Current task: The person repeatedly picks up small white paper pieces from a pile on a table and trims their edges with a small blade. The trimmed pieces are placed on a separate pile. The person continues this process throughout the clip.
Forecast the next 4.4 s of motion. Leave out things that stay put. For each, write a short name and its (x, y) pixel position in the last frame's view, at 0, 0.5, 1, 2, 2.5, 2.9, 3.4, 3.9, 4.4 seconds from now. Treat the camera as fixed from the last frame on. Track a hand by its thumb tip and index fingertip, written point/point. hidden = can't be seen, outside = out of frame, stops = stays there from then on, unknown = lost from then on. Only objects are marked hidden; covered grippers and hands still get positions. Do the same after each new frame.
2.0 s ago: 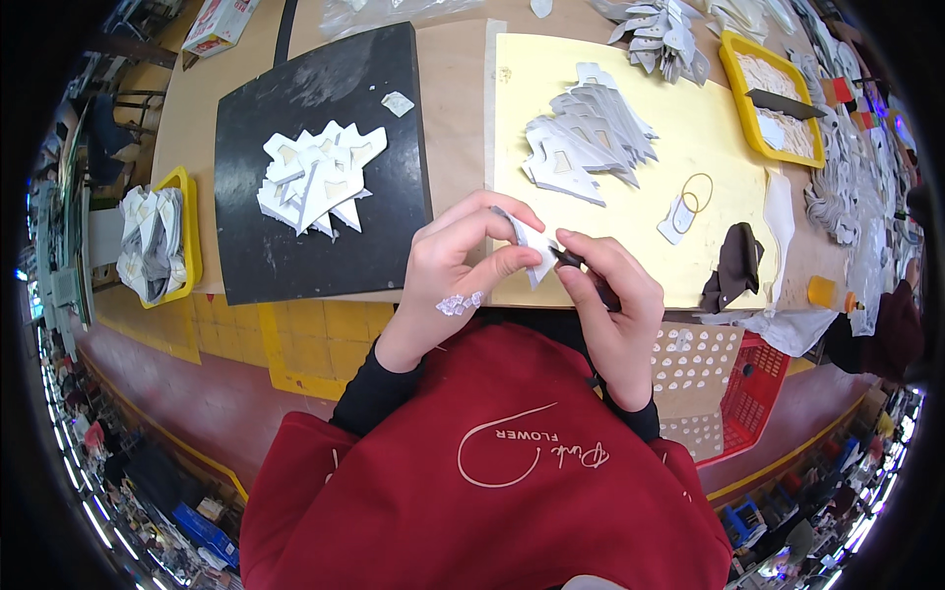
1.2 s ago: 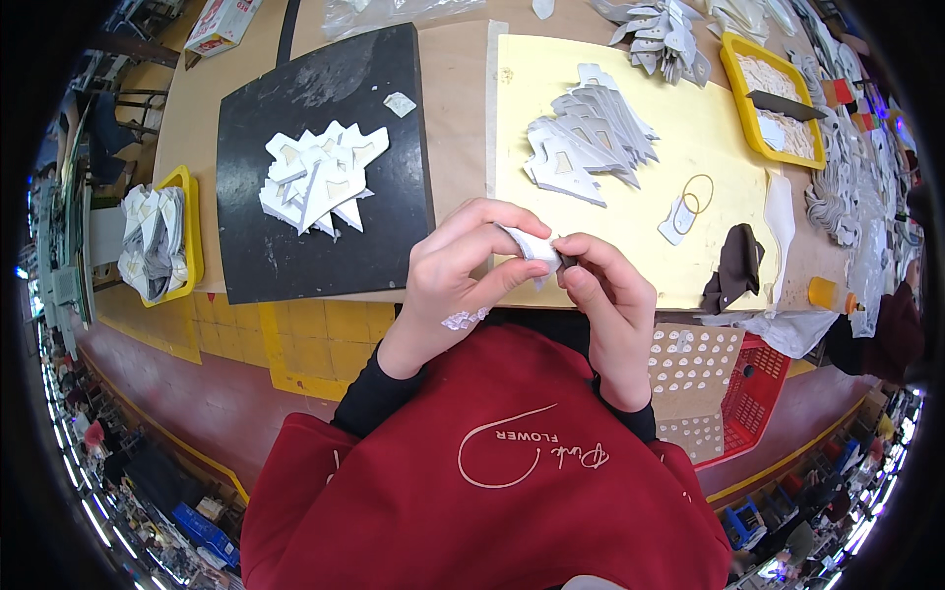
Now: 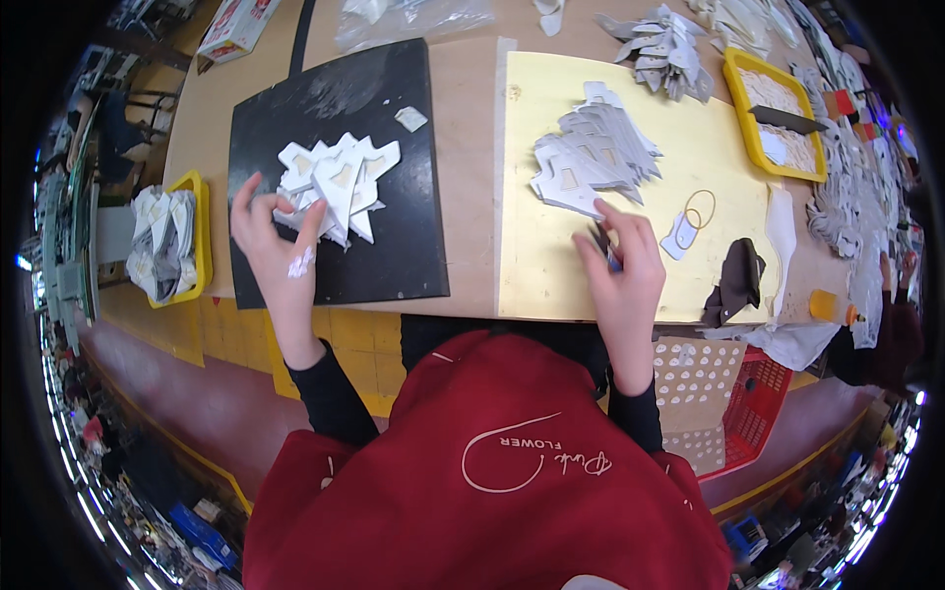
small dark thread snips: (605, 246) (624, 272) (592, 270) (571, 270) (566, 273) (570, 271) (565, 276) (592, 322) hidden
white cut-out piece: (564, 184) (561, 226) (543, 246) (523, 237) (524, 238) (520, 239) (520, 241) (506, 215) (504, 208)
left hand: (316, 204)/(290, 216) (546, 268)/(542, 236) (550, 271)/(561, 243) (544, 263)/(541, 226) (545, 264)/(545, 227) (544, 264)/(541, 228) (543, 267)/(544, 229) (514, 241)/(514, 213) (508, 223)/(506, 212)
right hand: (575, 242)/(592, 208) (588, 259)/(588, 261) (564, 271)/(559, 256) (562, 279)/(556, 247) (561, 281)/(557, 251) (560, 276)/(556, 248) (559, 283)/(552, 252) (584, 290)/(569, 260) (524, 323)/(498, 289)

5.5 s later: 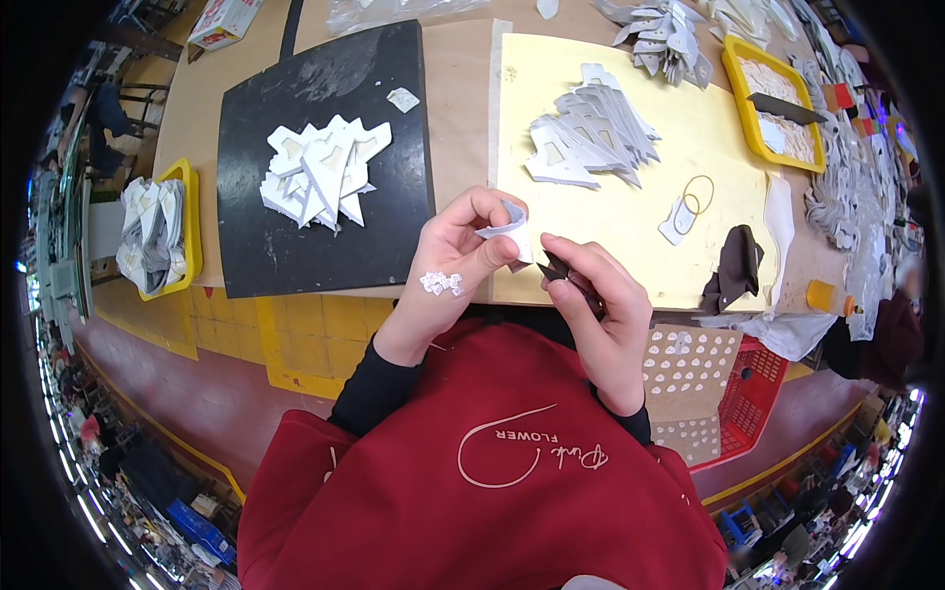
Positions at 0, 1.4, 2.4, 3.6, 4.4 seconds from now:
small dark thread snips: (571, 279) (561, 269) (484, 303) (586, 246) (577, 274)
white cut-out piece: (511, 233) (515, 260) (384, 164) (350, 176) (350, 176)
white cut-out piece: (555, 158) (555, 158) (555, 158) (505, 198) (514, 219)
left hand: (513, 244)/(502, 237) (524, 266)/(513, 244) (361, 179)/(347, 181) (520, 229)/(527, 198) (531, 248)/(526, 219)
right hand: (549, 287)/(542, 240) (546, 290)/(537, 259) (485, 319)/(457, 276) (559, 251)/(576, 202) (544, 262)/(549, 233)

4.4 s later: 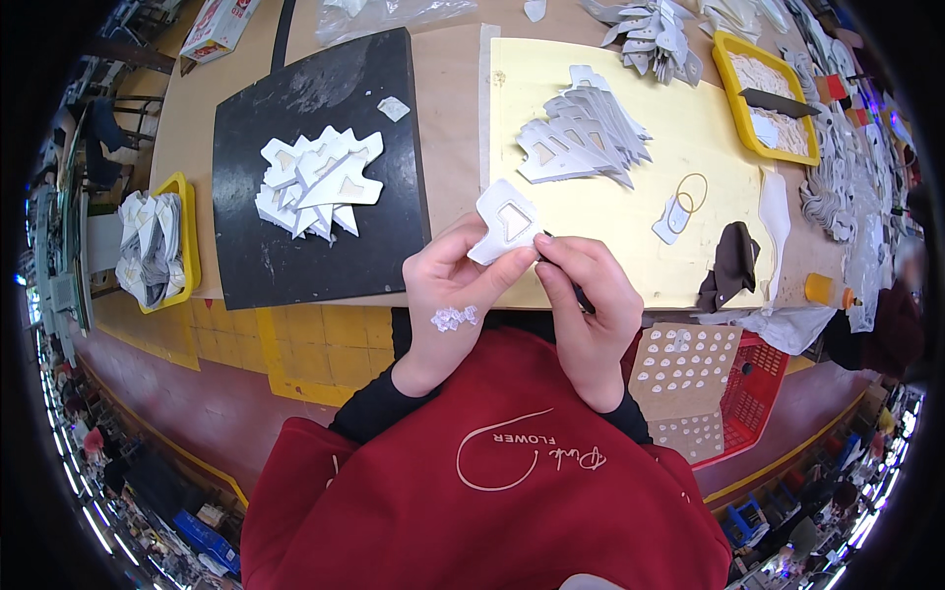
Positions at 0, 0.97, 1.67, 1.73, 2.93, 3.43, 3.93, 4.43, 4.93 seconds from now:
small dark thread snips: (570, 277) (560, 268) (552, 278) (553, 276) (555, 242) (552, 270) (549, 272) (559, 279) (509, 298)
white cut-out piece: (506, 224) (507, 232) (485, 207) (484, 206) (534, 254) (511, 241) (507, 244) (510, 246) (519, 188)
left hand: (524, 252)/(518, 224) (525, 256)/(516, 237) (504, 238)/(502, 210) (503, 233)/(501, 206) (533, 280)/(511, 268) (506, 257)/(484, 251) (508, 257)/(484, 254) (512, 259)/(490, 255) (502, 226)/(485, 223)
right hand: (538, 266)/(541, 238) (541, 268)/(540, 238) (552, 281)/(541, 247) (532, 298)/(525, 266) (542, 249)/(530, 267) (533, 272)/(529, 229) (534, 271)/(526, 246) (536, 276)/(526, 250) (527, 298)/(517, 269)

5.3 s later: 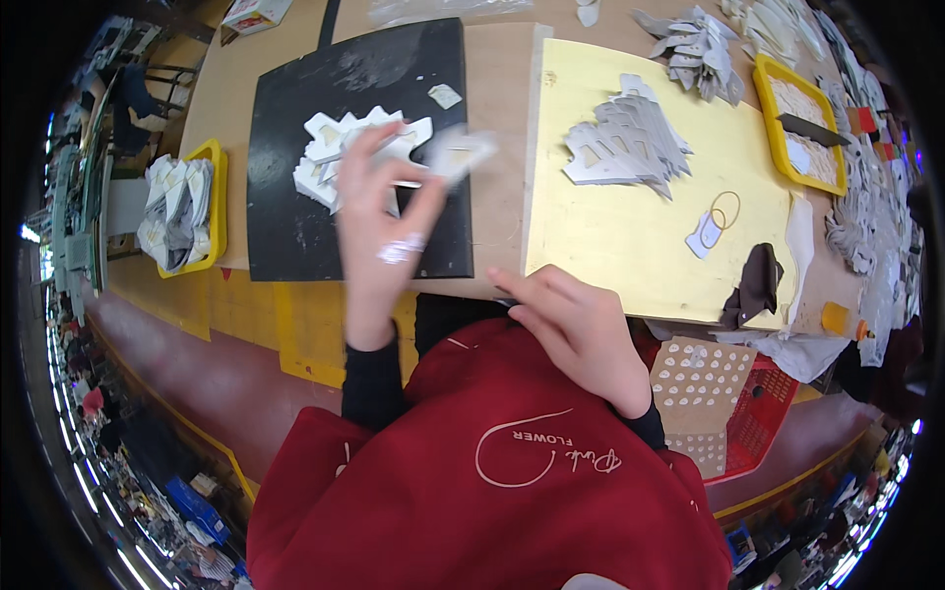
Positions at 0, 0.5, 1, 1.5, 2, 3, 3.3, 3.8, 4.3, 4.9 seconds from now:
small dark thread snips: (511, 304) (624, 269) (634, 267) (622, 273) (583, 269) (624, 238) (612, 253) (630, 244) (609, 264) (601, 274)
white cut-out piece: (458, 155) (392, 142) stops
white cut-out piece: (588, 159) (588, 159) (588, 159) (588, 159) (588, 159) (559, 198) (571, 218) (575, 228) (545, 205) (542, 220)
small bunch of white cut-out pieces: hidden hidden hidden hidden (628, 157) (600, 179) (603, 169) stops
left hand: (435, 186)/(421, 182) (582, 175)/(566, 131) (603, 264)/(602, 246) (587, 254)/(587, 246) (561, 256)/(555, 257) (550, 214)/(535, 172) (560, 229)/(553, 209) (583, 253)/(594, 222) (567, 243)/(570, 216) (571, 263)/(570, 234)
right hand: (532, 307)/(506, 273) (623, 270)/(611, 235) (614, 265)/(627, 229) (600, 270)/(615, 236) (584, 275)/(585, 249) (609, 230)/(628, 186) (594, 247)/(600, 221) (598, 240)/(598, 241) (585, 263)/(600, 217) (580, 274)/(584, 241)

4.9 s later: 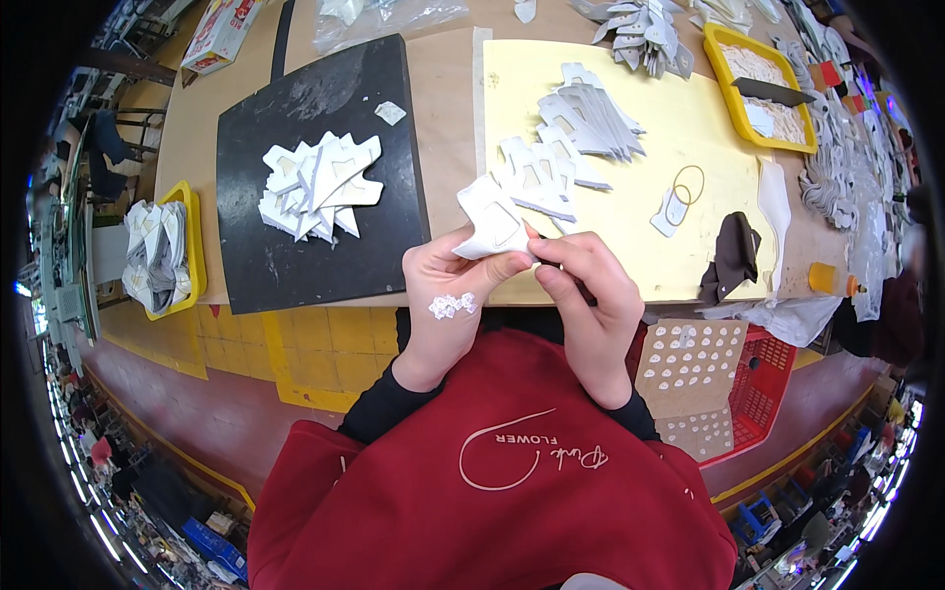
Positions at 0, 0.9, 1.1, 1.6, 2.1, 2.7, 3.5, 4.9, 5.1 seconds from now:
small dark thread snips: (557, 267) (552, 263) (496, 268) (610, 258) (570, 247) (570, 280) (569, 280) (583, 277) (571, 272)
white cut-out piece: (493, 221) (487, 202) (500, 194) (546, 245) (531, 257) (517, 246) (515, 246) (529, 228) (527, 233)
left hand: (526, 260)/(521, 231) (511, 229)/(515, 207) (513, 211)/(512, 195) (527, 250)/(544, 254) (530, 264)/(517, 251) (523, 262)/(505, 249) (521, 259)/(506, 247) (512, 238)/(515, 219) (513, 246)/(519, 224)
right hand: (536, 269)/(534, 236) (542, 279)/(534, 247) (504, 294)/(483, 271) (568, 247)/(586, 191) (542, 264)/(536, 230) (543, 277)/(545, 249) (541, 280)/(536, 247) (554, 264)/(548, 237) (551, 272)/(543, 247)

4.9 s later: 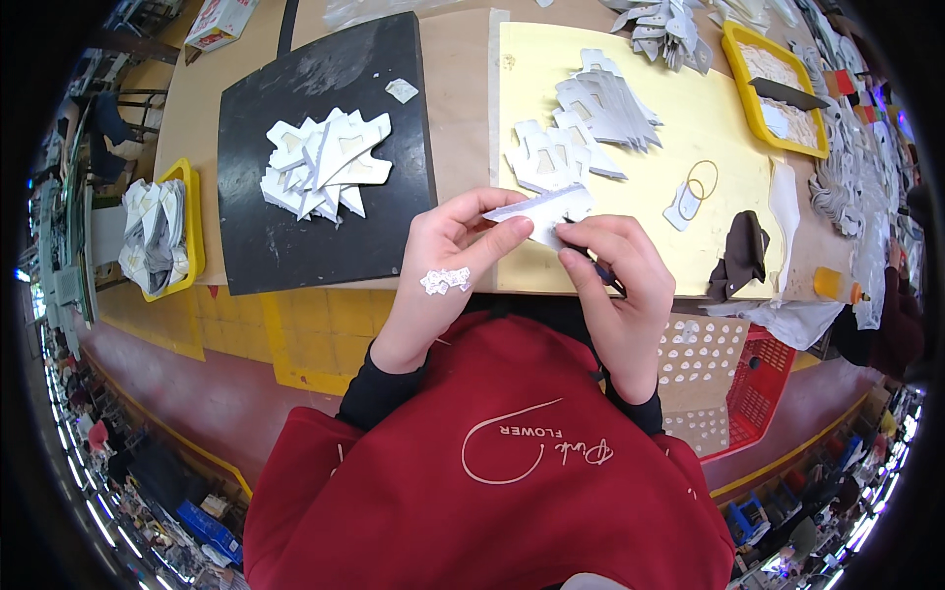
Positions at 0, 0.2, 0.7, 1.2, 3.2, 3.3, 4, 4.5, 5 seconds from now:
small dark thread snips: (598, 267) (586, 261) (583, 259) (581, 265) (581, 272) (582, 272) (596, 256) (627, 265) (650, 271)
white cut-out piece: (543, 214) (542, 219) (543, 221) (543, 225) (542, 236) (542, 236) (549, 229) (350, 168) (350, 168)
white cut-out piece: (539, 164) (539, 164) (539, 164) (539, 164) (539, 164) (539, 164) (539, 164) (539, 164) (562, 193)
left hand: (526, 223)/(530, 203) (528, 231)/(533, 209) (534, 236)/(536, 209) (532, 240)/(533, 212) (527, 252)/(536, 222) (527, 252)/(536, 222) (518, 233)/(524, 207) (317, 171)/(302, 159) (540, 206)/(522, 177)
right hand: (568, 252)/(565, 224) (564, 259)/(559, 234) (561, 260)/(560, 235) (563, 263)/(560, 234) (562, 274)/(562, 247) (563, 273)/(561, 246) (583, 259)/(579, 233) (640, 245)/(637, 219) (614, 273)/(634, 248)

